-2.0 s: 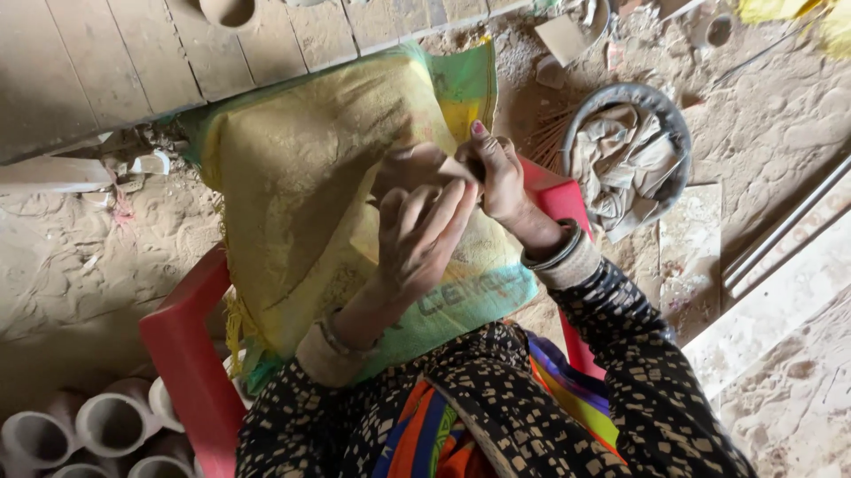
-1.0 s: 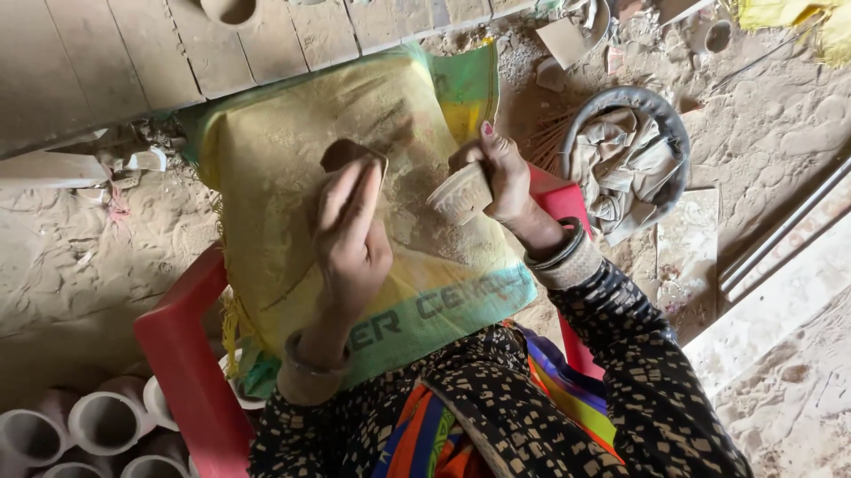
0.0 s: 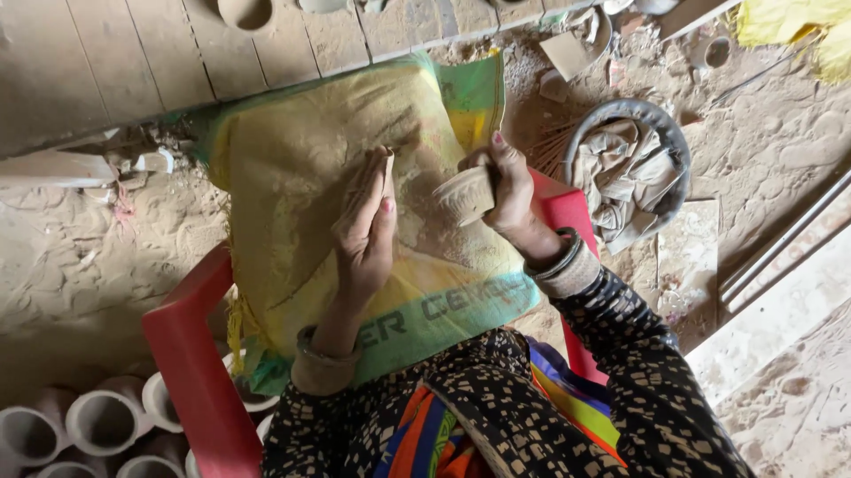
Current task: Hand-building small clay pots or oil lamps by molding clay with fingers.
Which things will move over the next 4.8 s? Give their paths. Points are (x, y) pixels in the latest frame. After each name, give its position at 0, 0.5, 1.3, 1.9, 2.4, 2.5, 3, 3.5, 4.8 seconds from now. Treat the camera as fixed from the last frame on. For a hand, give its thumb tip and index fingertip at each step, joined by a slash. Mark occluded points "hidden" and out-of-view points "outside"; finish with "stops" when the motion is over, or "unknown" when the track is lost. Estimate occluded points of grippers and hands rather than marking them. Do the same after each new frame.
small ribbed clay cup: (464, 195) (474, 176) (443, 159) (425, 172) (433, 168) (439, 159) (433, 167) (427, 167) (455, 185)
piece of brown sandpaper: (386, 175) (423, 178) (415, 205) (380, 170) (391, 175) (400, 176) (410, 181) (405, 181) (393, 212)
left hand: (393, 198)/(391, 160) (466, 213)/(465, 184) (379, 185)/(396, 155) (421, 190)/(401, 153) (432, 187)/(412, 152) (440, 193)/(418, 155) (421, 174)/(411, 144) (416, 175)/(407, 147) (449, 224)/(447, 197)
right hand: (506, 137)/(479, 170) (494, 135)/(474, 177) (481, 143)/(460, 143) (435, 196)/(427, 183) (444, 191)/(440, 186) (448, 185)/(441, 177) (436, 193)/(441, 193) (432, 194)/(429, 183) (486, 143)/(462, 175)

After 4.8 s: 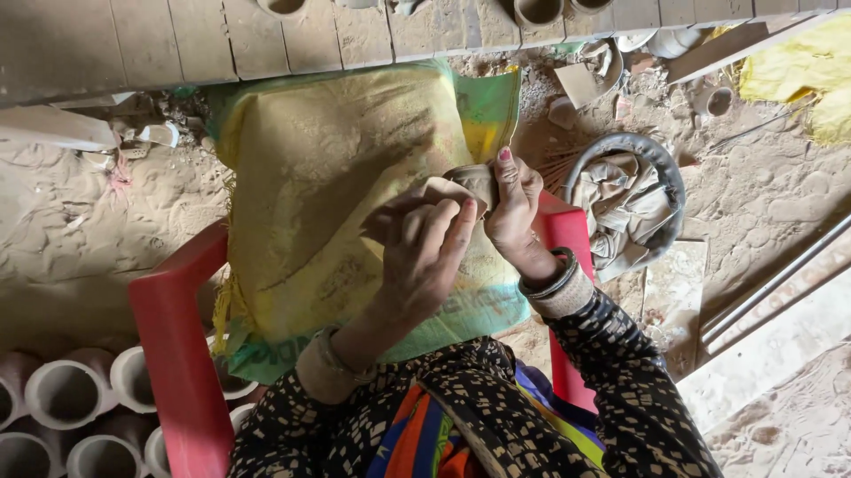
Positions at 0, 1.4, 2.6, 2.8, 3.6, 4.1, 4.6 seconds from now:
small ribbed clay cup: (471, 189) (480, 175) (476, 174) (472, 178) (477, 192) (487, 187) (436, 182)
piece of brown sandpaper: (412, 206) (417, 186) (416, 198) (404, 179) (411, 169) (380, 159) (408, 181)
left hand: (465, 224)/(468, 197) (469, 206)/(474, 172) (470, 203)/(466, 172) (462, 190)/(458, 161) (435, 186)/(436, 161) (414, 189)/(414, 156) (401, 202)/(403, 160)
right hand: (506, 151)/(478, 180) (513, 135)/(478, 154) (506, 133)/(481, 159) (495, 139)/(482, 173) (501, 152)/(486, 184) (531, 143)/(513, 164) (444, 211)/(440, 186)

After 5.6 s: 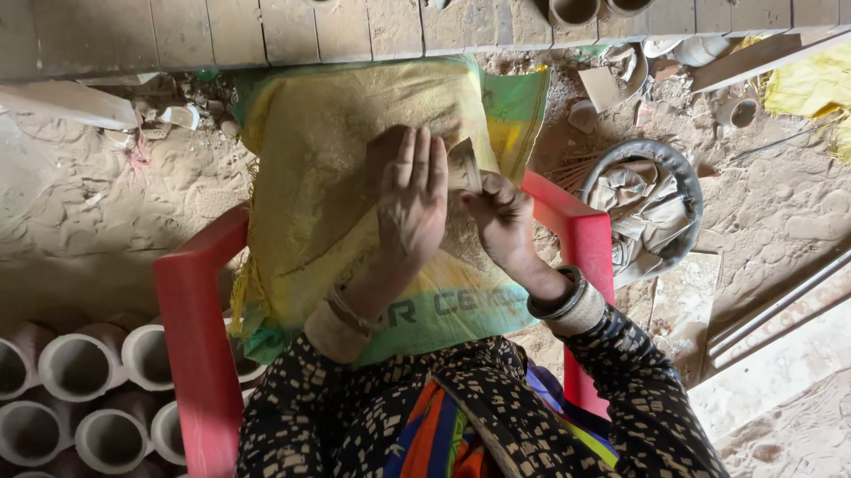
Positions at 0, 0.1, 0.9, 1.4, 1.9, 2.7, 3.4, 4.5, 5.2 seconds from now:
small ribbed clay cup: (460, 167) (463, 167) (454, 174) (448, 181) (447, 163) (459, 183) (469, 165) stops
piece of brown sandpaper: (392, 153) (404, 180) hidden hidden (386, 164) (421, 185) (428, 169) (436, 204) (409, 189)
left hand: (435, 176)/(434, 142) (448, 188)/(441, 158) (374, 181)/(380, 135) (451, 210)/(449, 167) (406, 198)/(414, 147) (436, 213)/(438, 174) (420, 204)/(421, 151) (426, 208)/(431, 160) (456, 188)/(460, 157)
right hand: (466, 198)/(471, 202) (468, 194)/(468, 189) (471, 204)/(466, 189) (453, 196)/(451, 187) (449, 197)/(446, 172) (463, 206)/(458, 188) (505, 181)/(492, 164) (473, 206)/(472, 182) (469, 205)/(466, 196)

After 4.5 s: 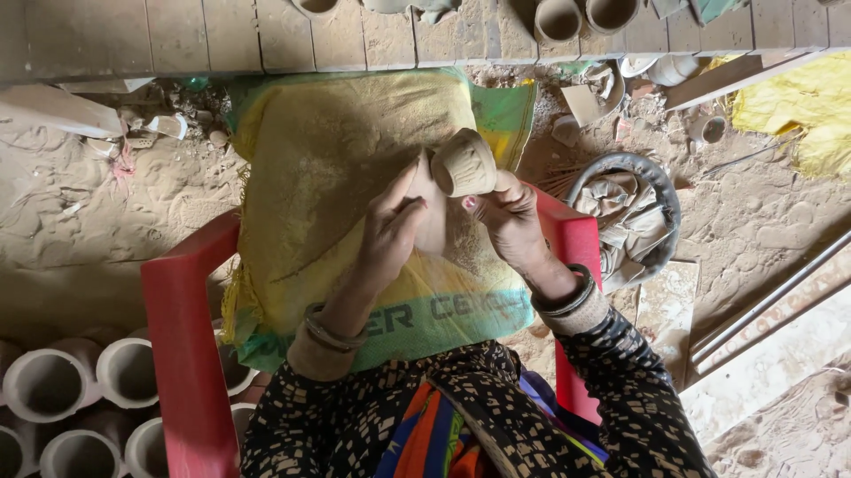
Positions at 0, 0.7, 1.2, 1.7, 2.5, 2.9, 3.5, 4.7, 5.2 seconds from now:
small ribbed clay cup: (463, 163) (462, 166) (446, 178) (455, 171) (459, 176) (442, 166) (397, 161) stops
piece of brown sandpaper: (428, 202) (402, 186) (412, 193) (393, 185) (397, 167) hidden hidden hidden (387, 197)
left hand: (418, 205)/(422, 158) (447, 186)/(451, 154) (407, 195)/(411, 148) (391, 196)/(394, 158) (433, 190)/(436, 154) (425, 182)/(421, 125) (396, 193)/(394, 123) unknown
right hand: (465, 203)/(463, 179) (459, 203)/(457, 194) (458, 208)/(453, 178) (462, 205)/(461, 185) (455, 209)/(456, 197) (445, 198)/(437, 180) (401, 208)/(402, 176) (387, 201)/(392, 175) (397, 191)/(394, 172)

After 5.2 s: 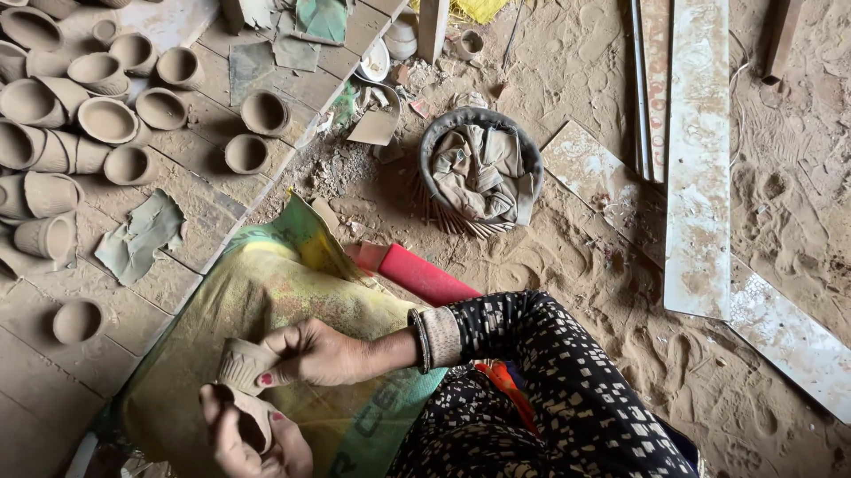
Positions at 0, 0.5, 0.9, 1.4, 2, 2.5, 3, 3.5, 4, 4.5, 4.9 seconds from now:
small ribbed clay cup: (246, 366) (249, 377) (251, 379) (254, 397) (273, 374) (282, 363) (303, 341) (311, 327) (315, 337) (317, 326) (322, 314)
piece of brown sandpaper: (247, 414) (233, 416) (243, 419) (239, 419) (243, 390) (261, 351) (283, 371) (255, 381) (249, 388) (253, 386) (260, 368)
left hand: (271, 415)/(211, 406) (226, 409)/(210, 400) (224, 417)/(202, 403) (211, 408)/(196, 386) (226, 409)/(234, 357) (245, 377)/(234, 338) (230, 393)/(239, 386) (221, 394)/(207, 353) (225, 413)/(221, 346) (284, 366)/(247, 334) (299, 337)/(248, 317)
right hand: (267, 385)/(253, 373) (273, 391)/(263, 379) (273, 393)/(259, 384) (281, 411)/(261, 397) (299, 397)/(284, 386) (306, 398)/(288, 388) (317, 343)/(301, 345) (325, 303)/(305, 308) (347, 339)/(330, 334) (338, 339)/(321, 342) (344, 324)/(337, 327)

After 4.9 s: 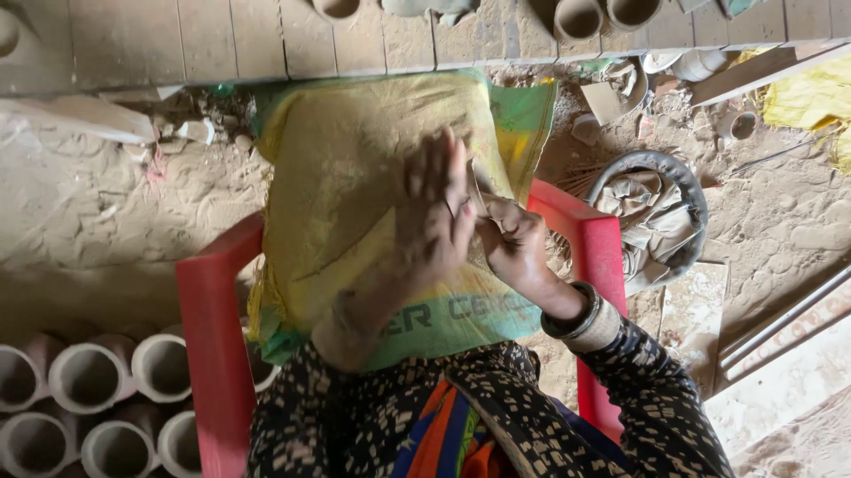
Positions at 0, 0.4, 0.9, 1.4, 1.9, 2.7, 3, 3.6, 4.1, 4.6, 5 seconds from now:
small ribbed clay cup: (473, 193) (476, 188) (479, 182) (453, 180) (470, 203) (503, 193) (492, 191) hidden hidden (493, 215) hidden
piece of brown sandpaper: (415, 179) (427, 180) (442, 180) (428, 205) (456, 225) (470, 185) (479, 218) (462, 185) (453, 212) (436, 210) (468, 193)
left hand: (465, 192)/(454, 134) (478, 194)/(478, 142) (467, 230)/(469, 183) (406, 164)/(446, 136) (451, 168)/(482, 160) (529, 230)/(540, 198) (485, 163)/(497, 145) (498, 178)/(505, 152) (508, 201)/(532, 167) (564, 200)/(582, 173) (587, 184)/(589, 161)
right hand: (477, 217)/(474, 214) (479, 214)/(468, 200) (482, 212)/(476, 201) (482, 192)/(466, 163) (471, 209)/(484, 176) (489, 213)/(488, 180) (489, 188)/(498, 167) (490, 201)/(482, 195) (488, 207)/(486, 192) (480, 209)/(470, 192) (492, 211)/(478, 199)

